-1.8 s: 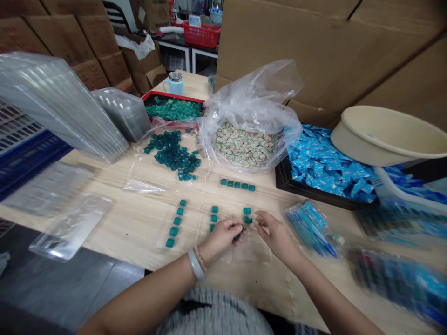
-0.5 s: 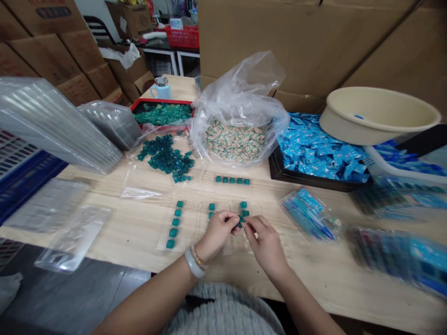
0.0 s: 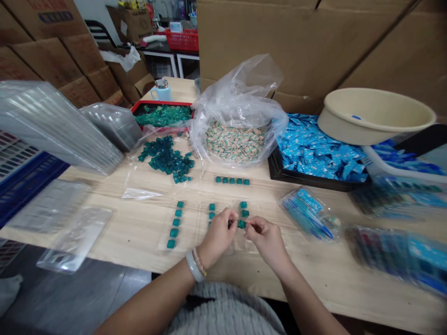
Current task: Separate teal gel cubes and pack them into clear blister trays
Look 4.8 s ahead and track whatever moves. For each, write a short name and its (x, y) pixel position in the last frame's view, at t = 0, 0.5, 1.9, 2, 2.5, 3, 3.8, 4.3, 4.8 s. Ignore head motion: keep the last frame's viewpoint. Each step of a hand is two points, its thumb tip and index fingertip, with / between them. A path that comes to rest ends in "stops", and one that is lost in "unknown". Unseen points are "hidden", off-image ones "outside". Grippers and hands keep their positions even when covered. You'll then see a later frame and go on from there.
teal gel cube: (241, 224) (250, 235) (247, 221) stops
teal gel cube: hidden hidden hidden (253, 238) (246, 228) (250, 227) (248, 229) (247, 230) (251, 229)
left hand: (237, 223)/(241, 221) (251, 234)/(250, 238) (257, 236)/(257, 248) (254, 233)/(255, 242) (244, 233)/(247, 236) (253, 230)/(249, 226) (257, 232)/(257, 232) (242, 234)/(246, 244) (242, 237)/(243, 244)
right hand: (247, 224)/(244, 227) (256, 235)/(253, 231) (255, 247)/(251, 243) (258, 241)/(252, 240) (254, 234)/(248, 232) (254, 234)/(249, 227) (254, 235)/(247, 229) (254, 233)/(247, 234) (258, 231)/(251, 234)

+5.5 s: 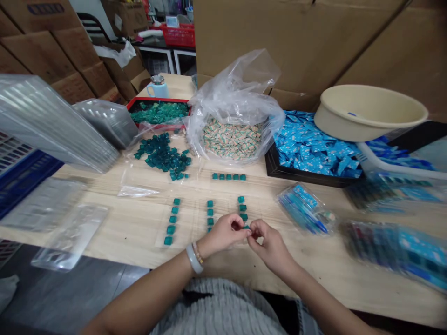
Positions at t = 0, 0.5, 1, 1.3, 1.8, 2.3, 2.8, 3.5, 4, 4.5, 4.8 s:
teal gel cube: (247, 228) (247, 226) (247, 225) (248, 221) (246, 222) (251, 226) (246, 227) (238, 218) (229, 209) (247, 236) (246, 238)
teal gel cube: hidden hidden hidden hidden hidden hidden hidden (161, 176) (217, 207) (240, 221) (254, 229)
left hand: (250, 232)/(245, 230) (250, 225)/(247, 237) (249, 231)/(252, 224) (247, 226)/(252, 221) (251, 219)/(251, 224) (250, 224)/(253, 231) (221, 211)/(226, 206) (166, 178)/(164, 175) (216, 204)/(216, 204) (245, 228)/(239, 232) (245, 224)/(237, 232)
right hand: (251, 235)/(251, 236) (252, 232)/(247, 231) (250, 230)/(250, 227) (250, 229)/(255, 226) (249, 224)/(250, 223) (252, 229)/(248, 225) (242, 227)/(243, 227) (198, 203)/(196, 196) (233, 214)/(237, 212) (251, 239)/(245, 239) (250, 242)/(244, 237)

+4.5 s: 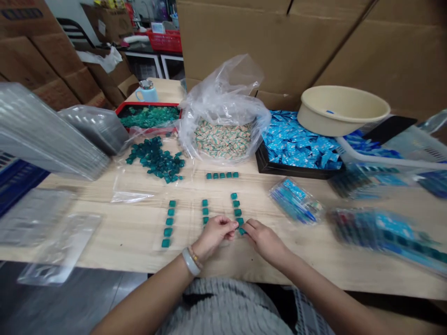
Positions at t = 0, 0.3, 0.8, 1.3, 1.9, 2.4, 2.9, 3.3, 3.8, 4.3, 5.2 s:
teal gel cube: (242, 231) (241, 233) hidden hidden hidden hidden hidden hidden hidden (207, 235) (207, 235)
teal gel cube: (234, 215) (246, 222) (266, 233) (274, 233) (274, 230) (276, 237) (280, 241) (276, 226) (258, 216) (238, 202) (238, 202)
left hand: (240, 222)/(234, 227) (239, 219)/(233, 227) (278, 238)/(269, 243) (279, 237)/(279, 241) (280, 225)/(279, 232) (282, 244)/(281, 248) (288, 248)/(281, 252) (273, 244)/(274, 242) (244, 232)/(246, 222) (158, 176)/(160, 173) (177, 191)/(178, 181)
right hand: (247, 233)/(241, 234) (246, 237)/(240, 233) (277, 238)/(274, 236) (288, 236)/(282, 231) (279, 236)/(274, 226) (285, 236)/(273, 242) (289, 238)/(282, 244) (281, 228)/(275, 228) (259, 219)/(257, 216) (230, 198)/(235, 194) (176, 187)/(180, 184)

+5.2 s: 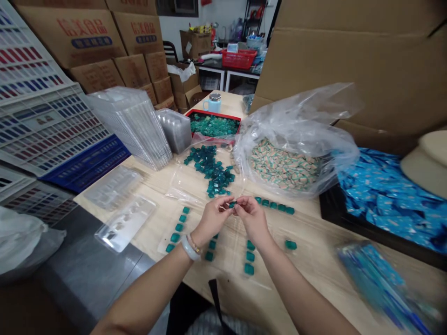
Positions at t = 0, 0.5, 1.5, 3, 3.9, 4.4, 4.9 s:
teal gel cube: (231, 204) (239, 211) (295, 255) (291, 254) stops
teal gel cube: hidden hidden hidden hidden (269, 256) (323, 283) (298, 283)
teal gel cube: hidden hidden hidden (218, 201) (218, 201) (218, 201) (234, 206)
left hand: (234, 209)/(235, 199) (240, 214)/(244, 208) (248, 214)/(248, 209) (218, 187)/(217, 181) (273, 258)/(272, 270) (229, 204)/(219, 203) (239, 213)/(235, 210)
right hand: (235, 205)/(237, 202) (244, 217)/(245, 209) (308, 264)/(300, 258) (306, 272)/(296, 272) (279, 267)/(273, 262) (324, 286)/(320, 287) (310, 290)/(305, 291)

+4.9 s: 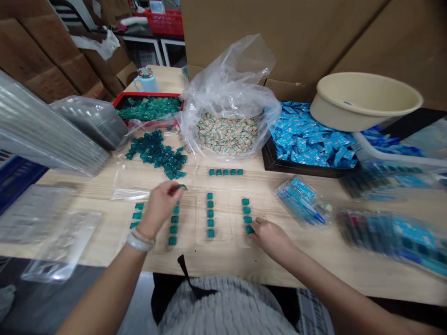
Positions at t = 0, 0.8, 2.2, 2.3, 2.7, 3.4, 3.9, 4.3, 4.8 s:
teal gel cube: (245, 202) (245, 202) (245, 202) (245, 202) (245, 202) (245, 202) (245, 202) (252, 199) (271, 201)
teal gel cube: (247, 210) (247, 210) (247, 210) (247, 210) (247, 210) (247, 210) (247, 210) (253, 207) (285, 209)
teal gel cube: (248, 220) (248, 220) (248, 220) (248, 220) (248, 220) (248, 220) (248, 220) (254, 217) (299, 216)
teal gel cube: (249, 229) (258, 234) (258, 234) (258, 234) (258, 234) (258, 234) (258, 234) (287, 232) (338, 227)
teal gel cube: (182, 187) (260, 246) (266, 253) (266, 253) (266, 253) (266, 253) (266, 253) (307, 248) (379, 239)
clear blister tray: (248, 221) (248, 221) (248, 221) (248, 221) (248, 221) (248, 221) (248, 221) (261, 221) (300, 215)
left hand: (187, 192)/(185, 191) (251, 251)/(259, 248) (254, 234)/(254, 230) (252, 227)/(250, 226) (251, 237)/(247, 233) (250, 231)/(247, 228) (197, 130)/(191, 132) (276, 257)/(290, 234) (343, 219)/(360, 202)
right hand: (256, 231)/(254, 233) (269, 251)/(258, 247) (280, 234)/(276, 227) (277, 229)/(274, 223) (277, 226)/(274, 223) (276, 225)/(274, 224) (283, 226)/(280, 228) (297, 230)/(292, 222) (367, 234)/(352, 219)

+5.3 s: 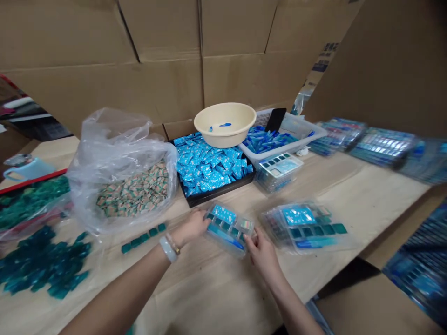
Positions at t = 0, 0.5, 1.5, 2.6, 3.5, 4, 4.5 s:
teal gel cube: (210, 217) (211, 224) (211, 247) hidden hidden hidden hidden
teal gel cube: (217, 221) (220, 227) (224, 253) (316, 222) hidden hidden hidden
teal gel cube: (226, 226) (229, 232) (238, 258) (334, 230) hidden hidden hidden
teal gel cube: (235, 232) (237, 238) (252, 264) (351, 235) hidden hidden hidden
teal gel cube: (243, 237) (247, 243) hidden (376, 244) hidden hidden hidden
clear blister tray: (226, 227) (229, 232) (233, 256) (335, 230) hidden hidden hidden
blister pack with blue applicator and sachet: (230, 226) (232, 229) (229, 249) (321, 222) (314, 227) stops
blister pack with blue applicator and sachet: hidden hidden hidden (231, 231) (219, 249) (213, 248) (213, 248)
left hand: (211, 219)/(213, 222) (215, 218)/(212, 212) (208, 244)/(212, 233) (314, 223)/(299, 207) (213, 275)/(218, 250) (153, 265)/(148, 233) (132, 264)/(151, 234)
right hand: (246, 236)/(251, 226) (251, 241)/(259, 226) (260, 248)/(259, 236) (304, 280)/(298, 269) (238, 237)/(235, 237) (167, 251)/(159, 237) (155, 247)/(158, 222)

